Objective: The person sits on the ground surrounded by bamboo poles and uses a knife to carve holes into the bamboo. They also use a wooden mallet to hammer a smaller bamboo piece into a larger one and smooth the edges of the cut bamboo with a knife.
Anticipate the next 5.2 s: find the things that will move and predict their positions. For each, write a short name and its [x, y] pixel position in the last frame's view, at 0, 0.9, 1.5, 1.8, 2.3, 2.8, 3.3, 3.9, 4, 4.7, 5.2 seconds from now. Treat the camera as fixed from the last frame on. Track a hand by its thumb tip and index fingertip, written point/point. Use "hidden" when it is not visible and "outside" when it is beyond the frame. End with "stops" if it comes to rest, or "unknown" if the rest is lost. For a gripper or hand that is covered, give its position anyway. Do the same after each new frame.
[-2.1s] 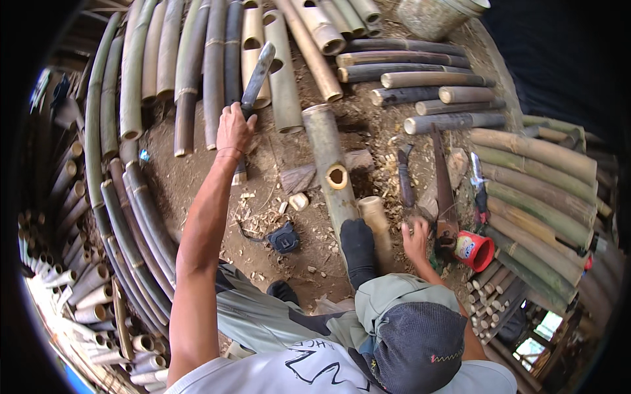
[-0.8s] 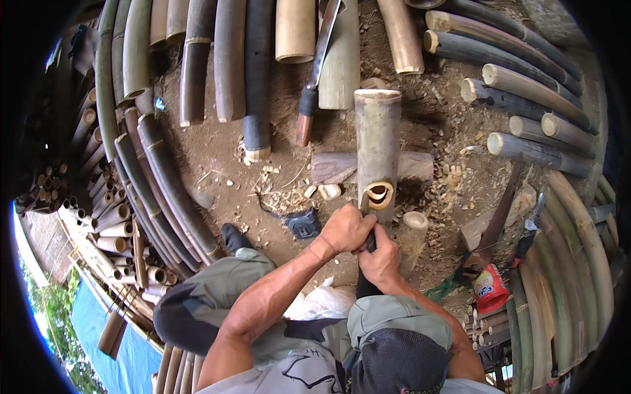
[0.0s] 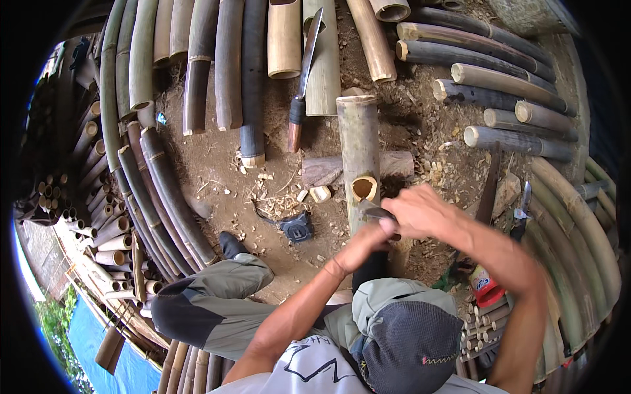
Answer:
short carving knife with dark handle: [386, 217] [377, 226] [371, 232] [329, 226] [372, 234] [354, 193] [388, 220] [401, 184] [401, 173] [409, 200] [361, 227]
left hand: [383, 223]/[393, 216] [344, 211]/[336, 204] [363, 261]/[355, 246] [300, 233]/[308, 221] [374, 261]/[362, 228] [340, 197]/[331, 192] [379, 264]/[353, 237] [365, 188]/[383, 184] [365, 188]/[383, 186] [382, 198]/[401, 192] [361, 209]/[356, 230]
right hand: [388, 210]/[394, 206] [371, 191]/[351, 191] [371, 211]/[364, 216] [344, 220]/[331, 216] [370, 215]/[370, 229] [367, 188]/[356, 184] [376, 225]/[370, 215] [384, 200]/[387, 201] [383, 200]/[384, 197] [408, 210]/[407, 205] [352, 239]/[359, 226]

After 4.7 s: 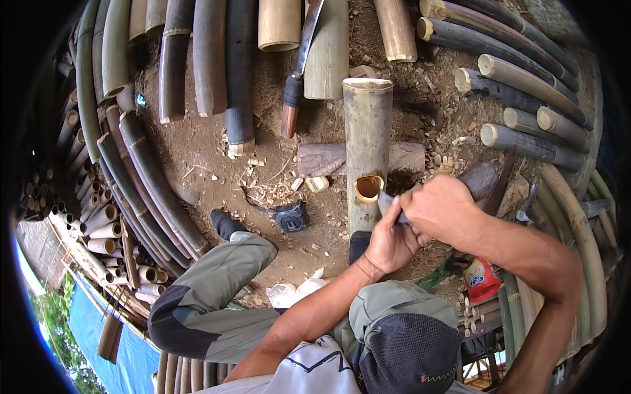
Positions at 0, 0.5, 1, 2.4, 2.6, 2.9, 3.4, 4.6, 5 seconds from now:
short carving knife with dark handle: [419, 205] [361, 226] [400, 232] [399, 204] [405, 170] [404, 211] [398, 195] [331, 215] [350, 225]
left hand: [388, 197]/[409, 192] [363, 206]/[356, 227] [388, 210]/[407, 211] [389, 189]/[406, 195] [364, 181]/[390, 179] [397, 194]/[395, 212] [378, 220]/[392, 209] [310, 236]/[299, 222] [344, 202]/[338, 198]
right hand: [415, 214]/[415, 208] [351, 237]/[359, 223] [402, 241]/[407, 221] [404, 212]/[402, 194] [393, 197]/[386, 182] [402, 218]/[403, 200] [390, 205]/[401, 203] [340, 194]/[324, 206] [374, 190]/[357, 184]

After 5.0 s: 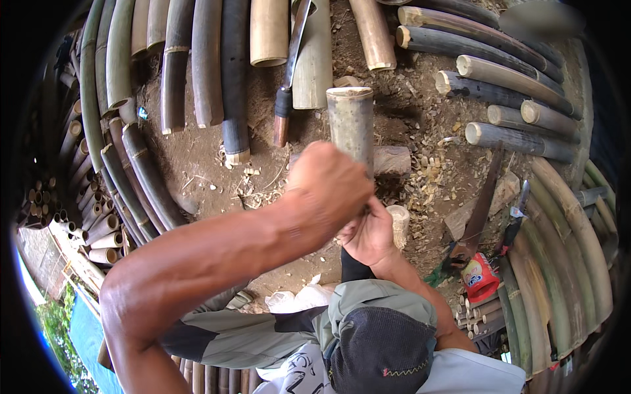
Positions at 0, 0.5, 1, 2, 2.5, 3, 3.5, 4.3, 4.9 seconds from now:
short carving knife with dark handle: [341, 226] [360, 237] [321, 234] [364, 233] [330, 198] [311, 213] [402, 231] [366, 233] [396, 225]
left hand: [331, 201]/[325, 198] [357, 263]/[347, 232] [300, 244]/[301, 232] [369, 261]/[359, 236] [309, 200]/[306, 192] [291, 219]/[288, 213] [411, 269]/[402, 224] [363, 218]/[361, 240] [385, 206]/[405, 202]
right hand: [361, 192]/[344, 186] [358, 216]/[353, 225] [340, 222]/[328, 222] [365, 216]/[363, 224] [356, 188]/[339, 185] [337, 211]/[321, 211] [387, 247]/[396, 213] [358, 241]/[360, 228] [411, 234]/[408, 216]

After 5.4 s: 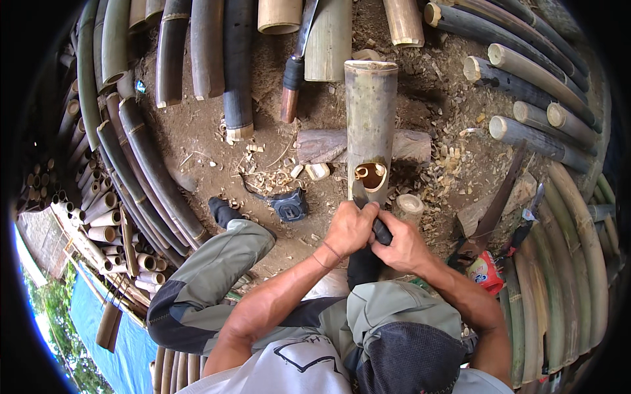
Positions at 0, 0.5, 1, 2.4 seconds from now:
short carving knife with dark handle: [377, 225] [402, 213] [406, 156] hidden
left hand: [374, 205]/[370, 227] [398, 195]/[398, 204] [359, 165]/[381, 174] [359, 180]/[349, 183]
right hand: [372, 240]/[372, 220] [398, 222]/[402, 204] [388, 177]/[396, 175] [383, 178]/[362, 172]

